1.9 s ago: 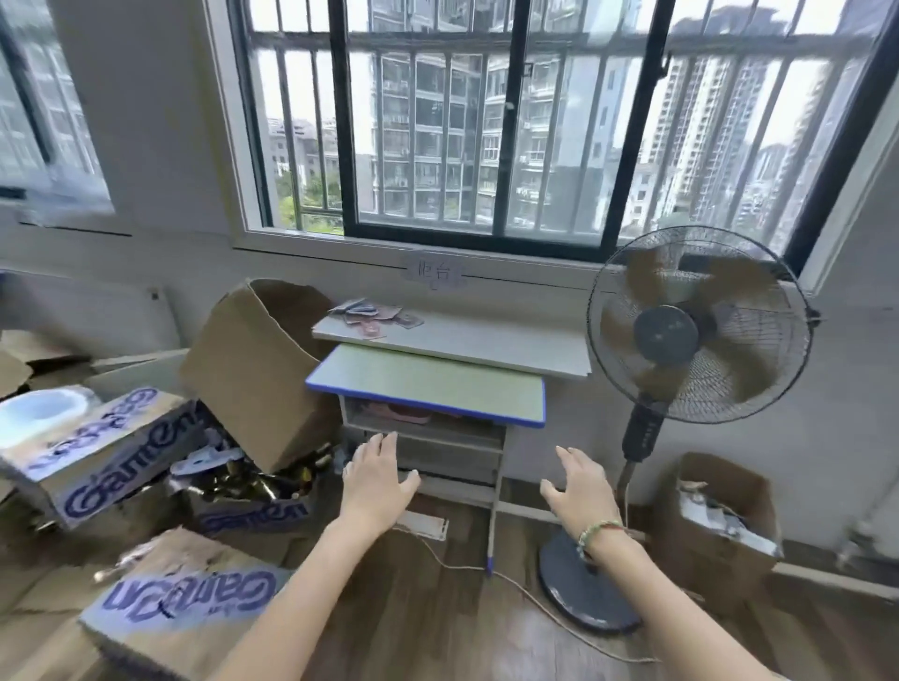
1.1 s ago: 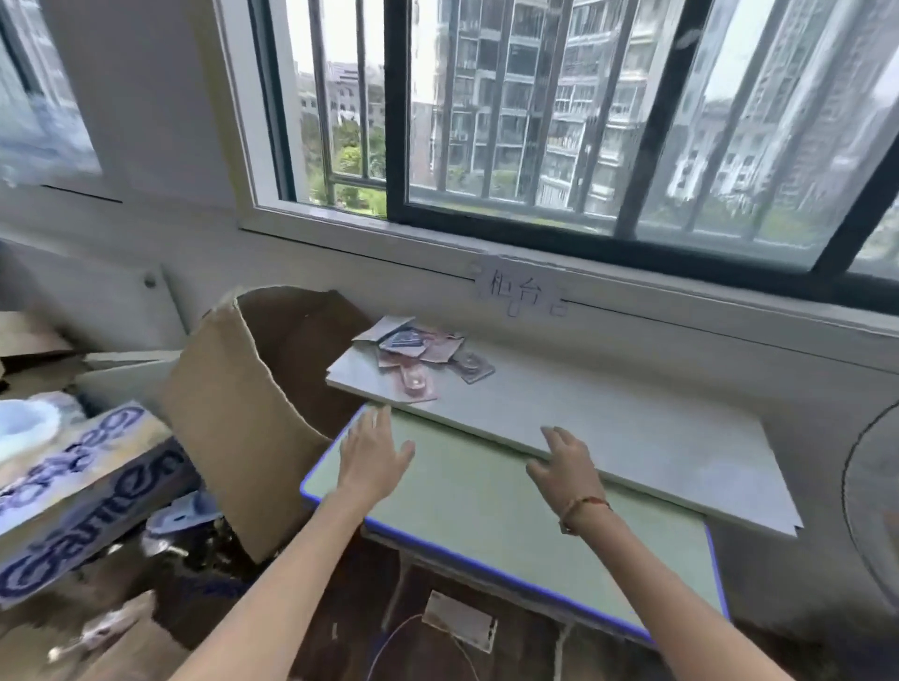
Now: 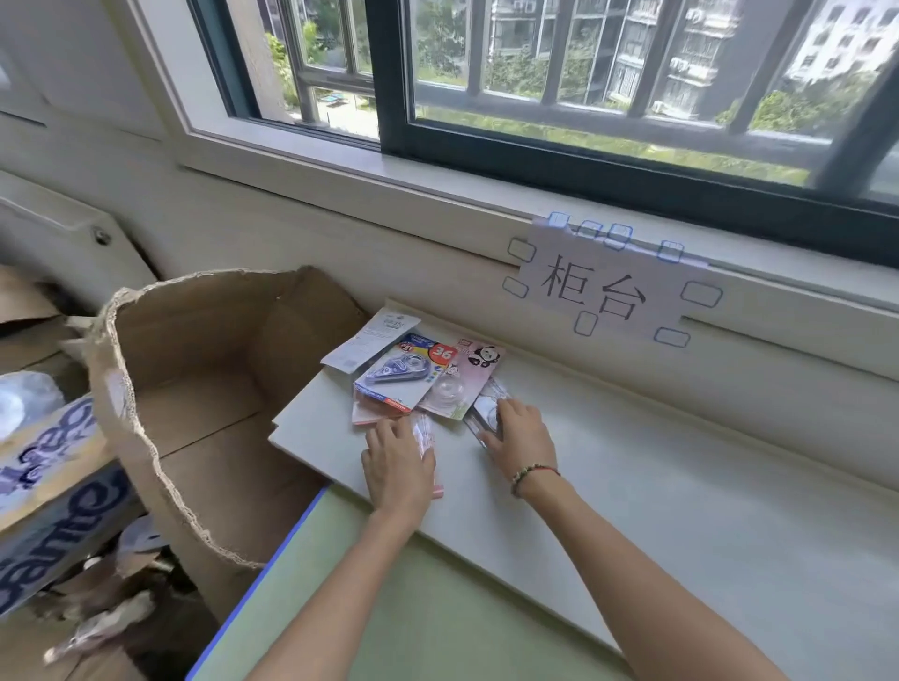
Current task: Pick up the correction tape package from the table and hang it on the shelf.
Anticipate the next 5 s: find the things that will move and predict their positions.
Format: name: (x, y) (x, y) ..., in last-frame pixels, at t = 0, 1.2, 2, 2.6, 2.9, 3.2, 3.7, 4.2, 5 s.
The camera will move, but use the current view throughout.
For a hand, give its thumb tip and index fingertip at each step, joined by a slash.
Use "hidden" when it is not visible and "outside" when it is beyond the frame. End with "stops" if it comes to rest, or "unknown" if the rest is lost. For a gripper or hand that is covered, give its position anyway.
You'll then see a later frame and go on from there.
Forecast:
pale pink correction tape package: (419, 452) (391, 520) hidden hidden hidden hidden hidden hidden hidden
olive-gray correction tape package: (489, 414) (514, 540) hidden hidden hidden hidden hidden hidden hidden
left hand: (432, 439)/(408, 415) (423, 542)/(375, 481) unknown
right hand: (482, 426)/(498, 416) (495, 589)/(547, 510) unknown

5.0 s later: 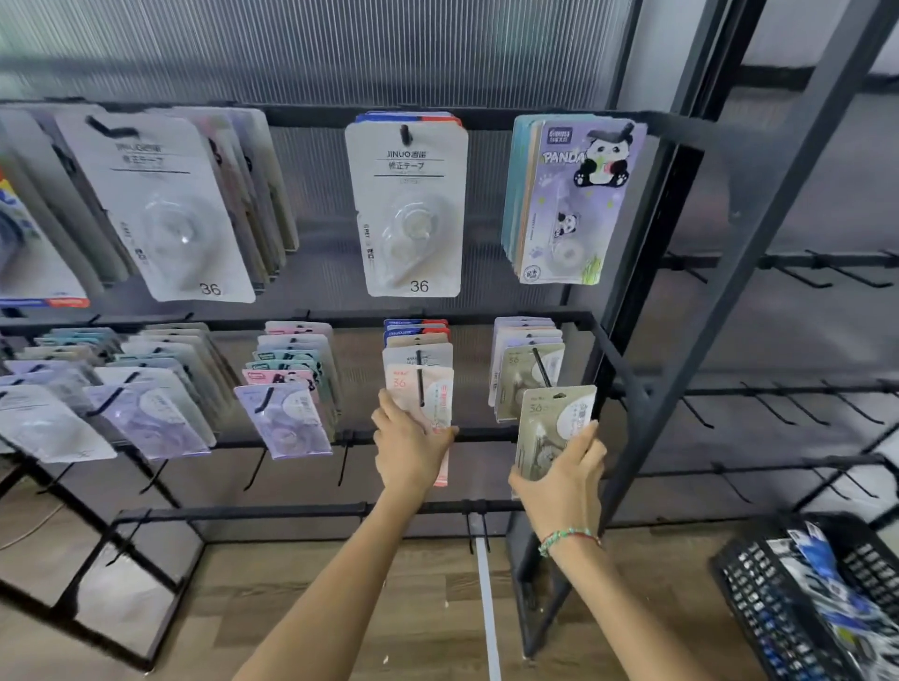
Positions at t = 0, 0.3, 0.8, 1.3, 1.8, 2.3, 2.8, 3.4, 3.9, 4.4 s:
pale pink correction tape package: (420, 418) (420, 407) (422, 386) (432, 384) stops
olive-gray correction tape package: (552, 440) (544, 421) (531, 393) (539, 379) stops
left hand: (456, 429)/(384, 392) (454, 419)/(387, 382) (453, 416)/(373, 374) (127, 558)/(22, 524) unknown
right hand: (513, 464)/(599, 418) (509, 444)/(584, 398) (497, 432)/(580, 399) (221, 521)/(254, 438) outside unknown

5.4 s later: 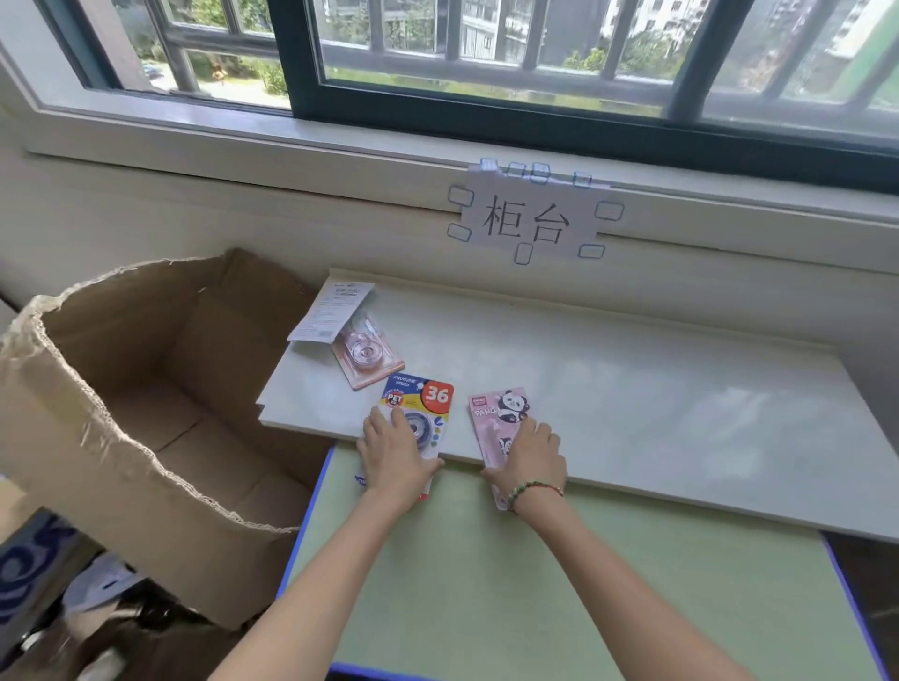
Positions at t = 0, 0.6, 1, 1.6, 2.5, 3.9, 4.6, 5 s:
blue and yellow correction tape package with red 36: (409, 427) (573, 444) outside hidden hidden hidden hidden hidden
pink panda correction tape package: (506, 441) (737, 514) outside hidden hidden hidden hidden hidden
left hand: (444, 453)/(393, 405) (606, 494)/(542, 390) outside unknown
right hand: (490, 452)/(524, 422) (679, 528)/(813, 504) unknown

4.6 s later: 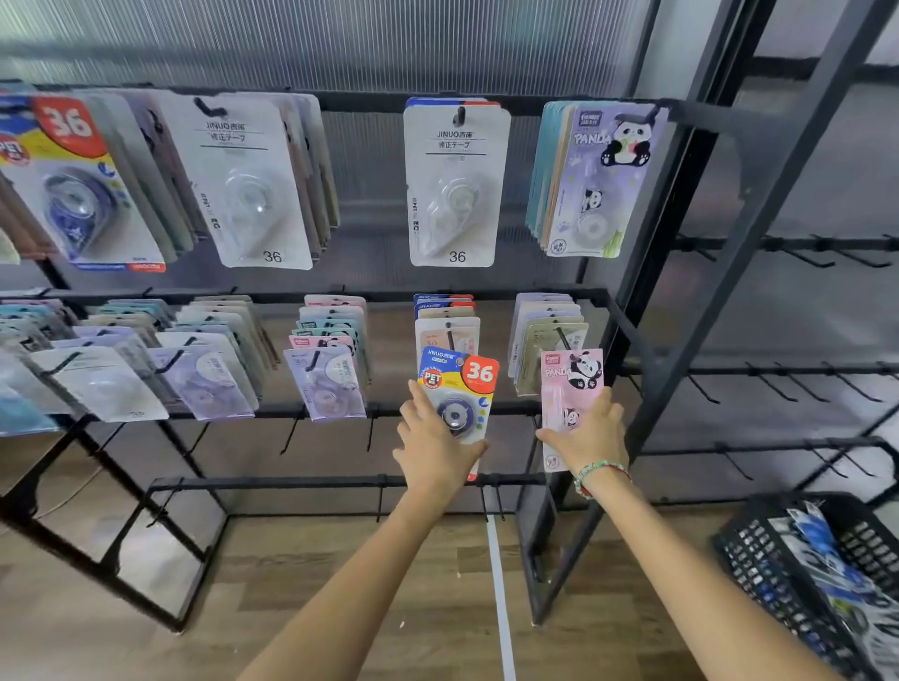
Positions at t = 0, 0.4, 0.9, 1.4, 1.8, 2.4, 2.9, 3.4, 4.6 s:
blue and yellow correction tape package with red 36: (454, 411) (451, 415) (452, 390) (452, 371) (452, 371) hidden hidden hidden hidden
pink panda correction tape package: (572, 407) (571, 403) (561, 387) (556, 368) (556, 368) hidden hidden hidden hidden
left hand: (487, 437)/(407, 382) (491, 438)/(406, 391) (486, 409)/(408, 370) (489, 401)/(402, 361) (378, 455)/(318, 403) outside unknown
right hand: (537, 430)/(605, 386) (537, 427)/(603, 383) (526, 414)/(588, 374) (521, 407)/(596, 371) (441, 437)/(465, 381) outside unknown

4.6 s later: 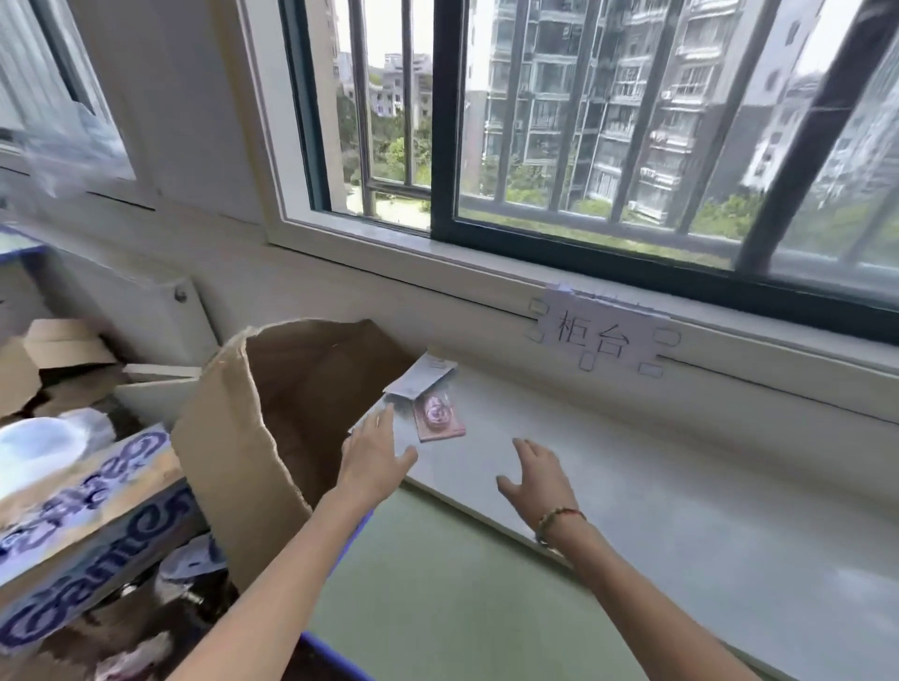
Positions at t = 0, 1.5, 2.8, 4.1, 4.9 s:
light blue correction tape package: (420, 376) (427, 414) (445, 480) hidden hidden
pink correction tape package: (437, 414) (483, 434) (537, 497) hidden hidden
left hand: (412, 442)/(386, 400) (431, 428)/(409, 402) (469, 507)/(425, 466) unknown
right hand: (500, 469)/(516, 433) (475, 436)/(494, 435) (519, 520)/(571, 477) unknown

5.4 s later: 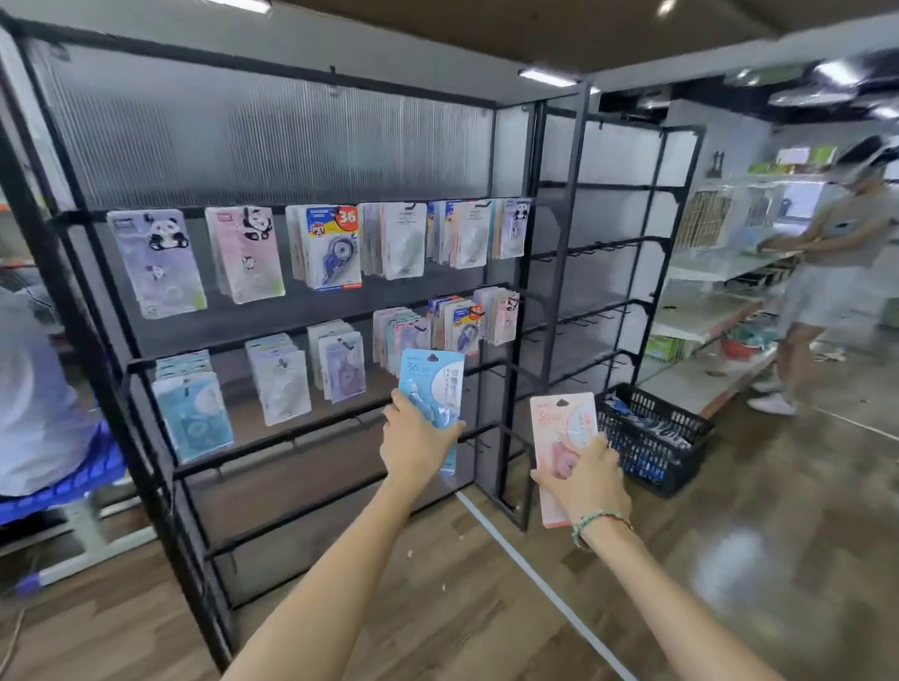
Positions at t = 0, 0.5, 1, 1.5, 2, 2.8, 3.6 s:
light blue correction tape package: (430, 406) (491, 362) (503, 343) (484, 340) (484, 340) (481, 342) (474, 335)
pink correction tape package: (566, 456) (589, 382) (578, 349) (542, 328) (531, 327) (527, 328) (518, 324)
left hand: (465, 423)/(407, 402) (518, 369)/(476, 361) (525, 347)/(486, 343) (504, 344)/(468, 339) (502, 343)/(461, 334) (499, 346)/(459, 337) (493, 342)/(453, 335)
right hand: (533, 466)/(605, 432) (567, 390)/(609, 367) (565, 357)/(586, 341) (530, 336)/(550, 316) (522, 336)/(537, 317) (518, 337)/(532, 317) (510, 336)/(531, 314)

